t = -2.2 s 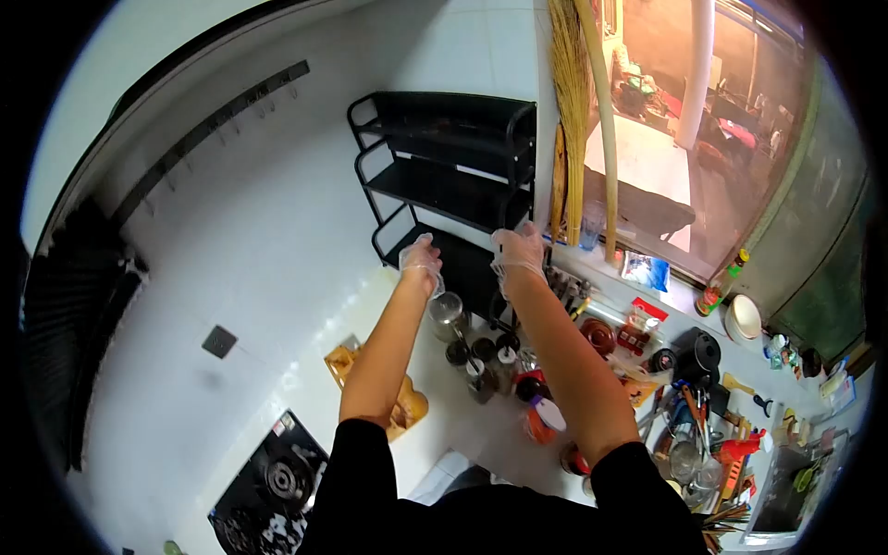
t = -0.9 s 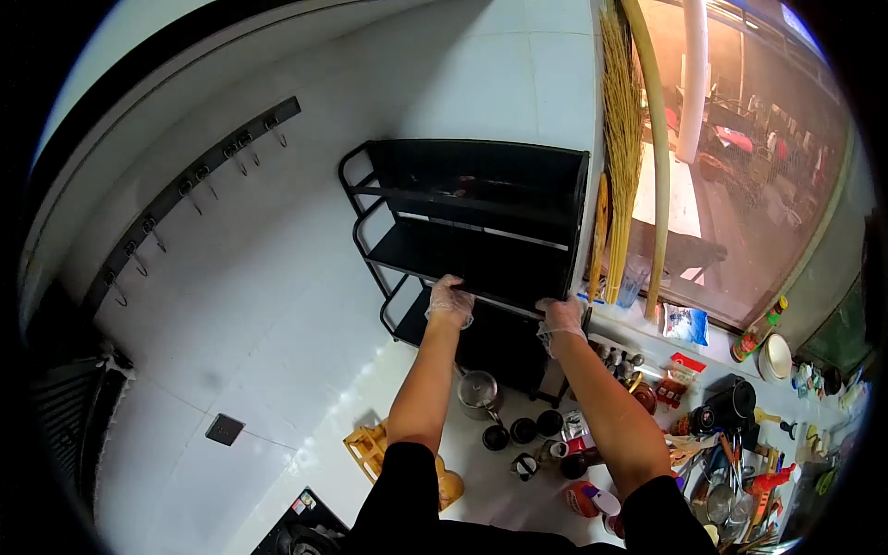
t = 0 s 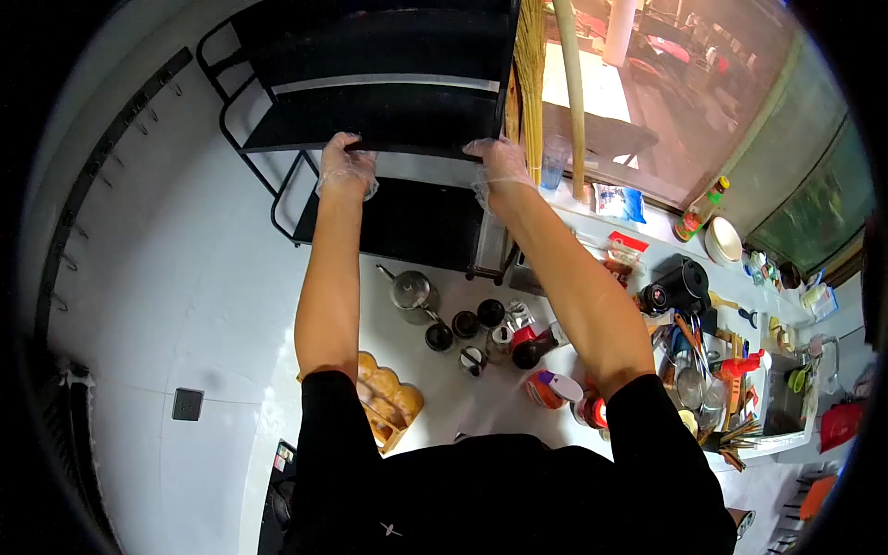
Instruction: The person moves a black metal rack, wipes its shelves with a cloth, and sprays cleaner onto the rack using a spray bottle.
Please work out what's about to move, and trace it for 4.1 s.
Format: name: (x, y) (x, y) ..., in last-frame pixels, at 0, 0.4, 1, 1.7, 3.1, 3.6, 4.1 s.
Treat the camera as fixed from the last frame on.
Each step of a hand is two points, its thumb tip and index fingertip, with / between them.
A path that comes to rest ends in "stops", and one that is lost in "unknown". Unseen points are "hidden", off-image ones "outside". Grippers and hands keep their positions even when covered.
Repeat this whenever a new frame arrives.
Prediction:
black three-tier metal rack: (382, 118) (375, 92) (323, 92) (257, 163) (236, 488) outside outside
left hand: (355, 128)/(354, 133) (340, 101)/(333, 105) (308, 115)/(310, 120) (277, 185)/(267, 194) (296, 539)/(288, 546) outside outside
right hand: (468, 147)/(476, 136) (471, 112)/(489, 110) (457, 106)/(461, 105) (461, 105)/(458, 99) (413, 246)/(387, 208) (328, 451)/(261, 347) outside

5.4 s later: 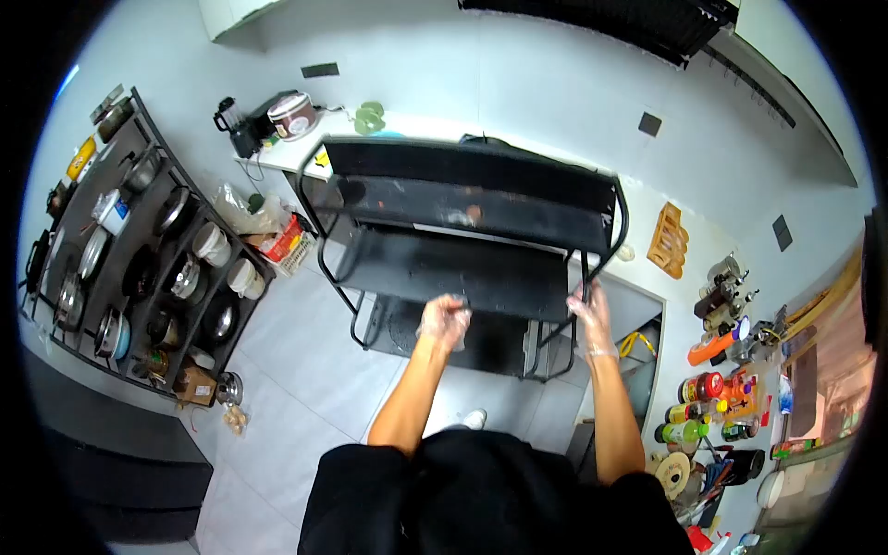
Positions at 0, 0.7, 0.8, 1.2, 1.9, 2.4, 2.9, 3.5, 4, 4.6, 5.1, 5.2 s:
black three-tier metal rack: (458, 264) (351, 309) (323, 297) (232, 234) (223, 120) (241, 107) (258, 96) (281, 92) (287, 94) (287, 93) (313, 120) (309, 113)
yellow and grey cloth: (322, 157) (322, 157) (322, 157) (322, 157) (322, 157) (329, 147) (333, 127) (348, 92) (341, 97) (320, 122) (346, 171) (341, 160)
left hand: (454, 301)/(449, 302) (353, 344)/(344, 352) (327, 333)/(319, 340) (237, 264)/(232, 270) (214, 134)/(211, 135) (228, 117)/(226, 117) (248, 105)/(246, 105) (280, 102)/(279, 103) (287, 104)/(286, 104) (283, 98)/(289, 102) (282, 106)/(288, 108) (286, 105)/(291, 109)
right hand: (570, 300)/(589, 277) (455, 294)/(485, 253) (403, 283)/(433, 236) (283, 217)/(313, 188) (299, 149)/(305, 145) (315, 163)/(317, 153) (330, 128)/(339, 128) (344, 87)/(350, 86) (337, 92)/(342, 92) (316, 120)/(322, 121) (342, 167)/(347, 170) (336, 158)/(342, 161)

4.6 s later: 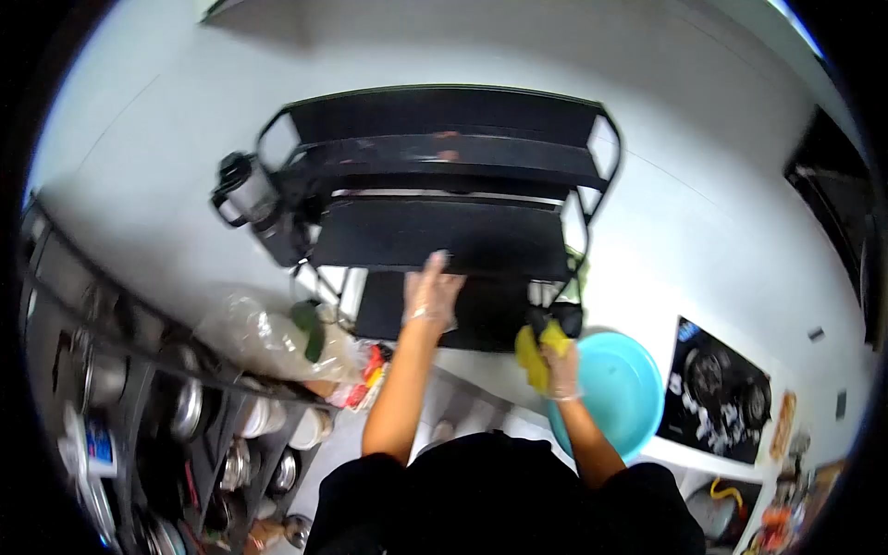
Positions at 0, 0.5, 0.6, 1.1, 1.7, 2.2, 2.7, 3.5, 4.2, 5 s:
black three-tier metal rack: (441, 232) (441, 234) (441, 230) (459, 223) (469, 221) (496, 218) (468, 212) (447, 211) (373, 197) (339, 194)
yellow and grey cloth: (544, 344) (525, 369) (528, 364) (521, 363) (522, 360) (533, 354) (529, 373) stops
left hand: (438, 253)/(446, 256) (438, 277)/(447, 279) (459, 287)/(468, 294) (451, 135)/(456, 136) (451, 146)/(456, 140) (463, 135)/(471, 139) (495, 210)/(498, 206) (315, 249)/(290, 243) (311, 210)/(309, 183) (296, 203)/(299, 198)
right hand: (542, 345)/(544, 339) (521, 363)/(525, 363) (523, 362)/(530, 363) (503, 377)/(509, 374) (511, 364)/(520, 371) (505, 351)/(545, 365) (520, 337)/(555, 323) (459, 238)/(459, 216) (364, 142)/(366, 149) (306, 112)/(309, 94)

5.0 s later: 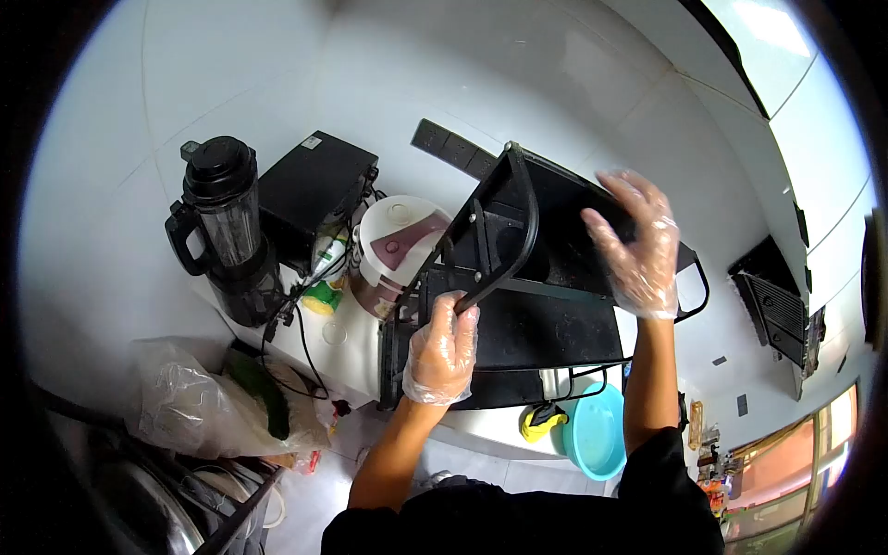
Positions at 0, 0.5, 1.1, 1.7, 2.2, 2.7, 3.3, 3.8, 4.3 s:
black three-tier metal rack: (534, 305) (547, 298) (577, 300) (584, 308) (597, 304) (594, 310) (590, 300) (596, 301) (585, 307)
left hand: (472, 311)/(464, 298) (478, 299)/(472, 291) (468, 294)/(467, 291) (459, 284)/(449, 279) (446, 283)/(446, 277) (459, 290)/(449, 279) (473, 284)/(474, 285) (468, 285)/(466, 282) (466, 288)/(466, 285)
right hand: (597, 211)/(606, 185) (585, 210)/(601, 177) (572, 182)/(603, 176) (597, 207)/(610, 193) (606, 198)/(605, 198) (624, 241)/(650, 208) (612, 292)/(641, 198) (633, 236)/(640, 202) (603, 202)/(623, 199)

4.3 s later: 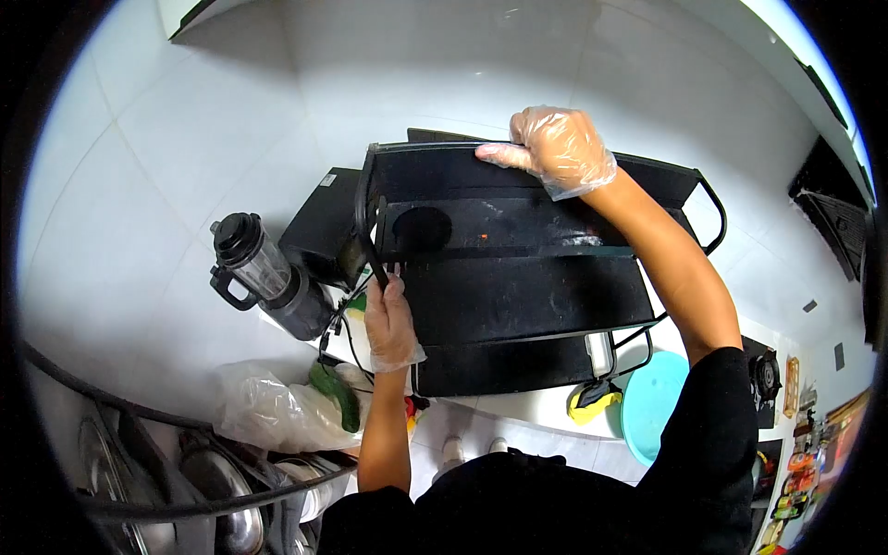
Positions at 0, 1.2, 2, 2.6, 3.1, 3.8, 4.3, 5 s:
black three-tier metal rack: (524, 280) (506, 282) (511, 292) (488, 304) (518, 306) (556, 296) (542, 293) (532, 289)
yellow and grey cloth: (592, 402) (592, 402) (592, 402) (592, 402) (592, 402) (569, 400) (597, 276) (616, 261)
left hand: (390, 285)/(400, 281) (394, 279)/(402, 277) (397, 269)/(406, 285) (393, 275)/(404, 277) (398, 277)/(394, 256) (402, 275)/(408, 289) (412, 282)/(419, 293) (411, 282)/(418, 292)
right hand: (486, 163)/(535, 146) (495, 263)/(510, 212) (524, 339)/(526, 331) (517, 340)/(517, 331) (519, 417)/(522, 405) (575, 412)/(589, 405) (588, 284)/(601, 270) (616, 279)/(623, 262)

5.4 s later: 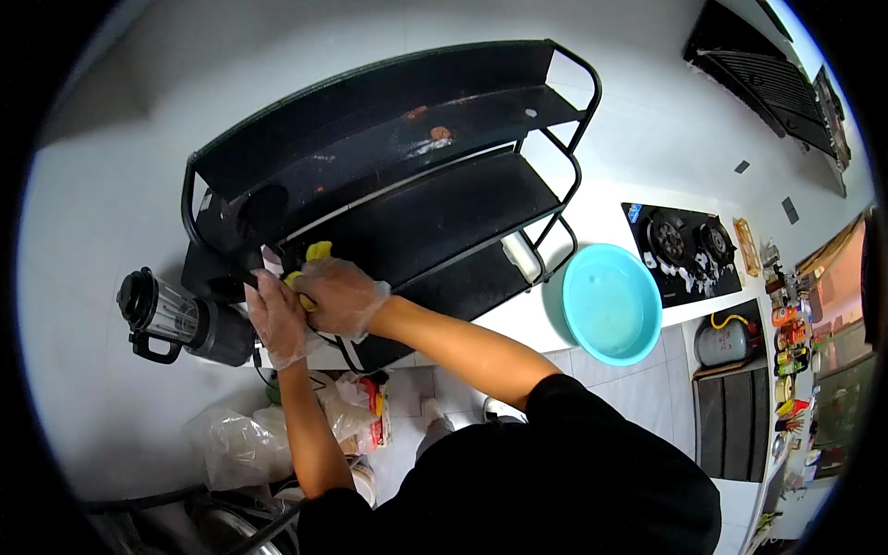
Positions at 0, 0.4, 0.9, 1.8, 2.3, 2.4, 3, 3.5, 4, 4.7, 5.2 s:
black three-tier metal rack: (409, 219) (402, 218) (404, 205) (381, 227) (397, 234) (400, 237) (395, 238) (402, 228) (426, 242) (481, 228) (478, 220)
yellow and grey cloth: (308, 268) (521, 119) (252, 198) (358, 146) (507, 274) (513, 269) (416, 316) (435, 302) (499, 314) (526, 301) (527, 303)
left hand: (264, 272)/(275, 283) (261, 272)/(276, 278) (263, 270)/(277, 265) (265, 270)/(278, 262) (268, 270)/(279, 274) (269, 270)/(279, 279) (260, 280)/(272, 286) (264, 264)/(274, 280) (262, 258)/(276, 280) (344, 235)/(354, 250) (333, 232)/(346, 248)
right hand: (319, 310)/(310, 292) (533, 131)/(534, 103) (261, 210)/(259, 191) (379, 133)/(372, 109) (513, 273)/(515, 260) (506, 277)/(511, 264) (421, 321)/(422, 318) (401, 303)/(405, 300) (496, 314)/(502, 308) (517, 317)/(539, 290) (515, 334)/(542, 301)

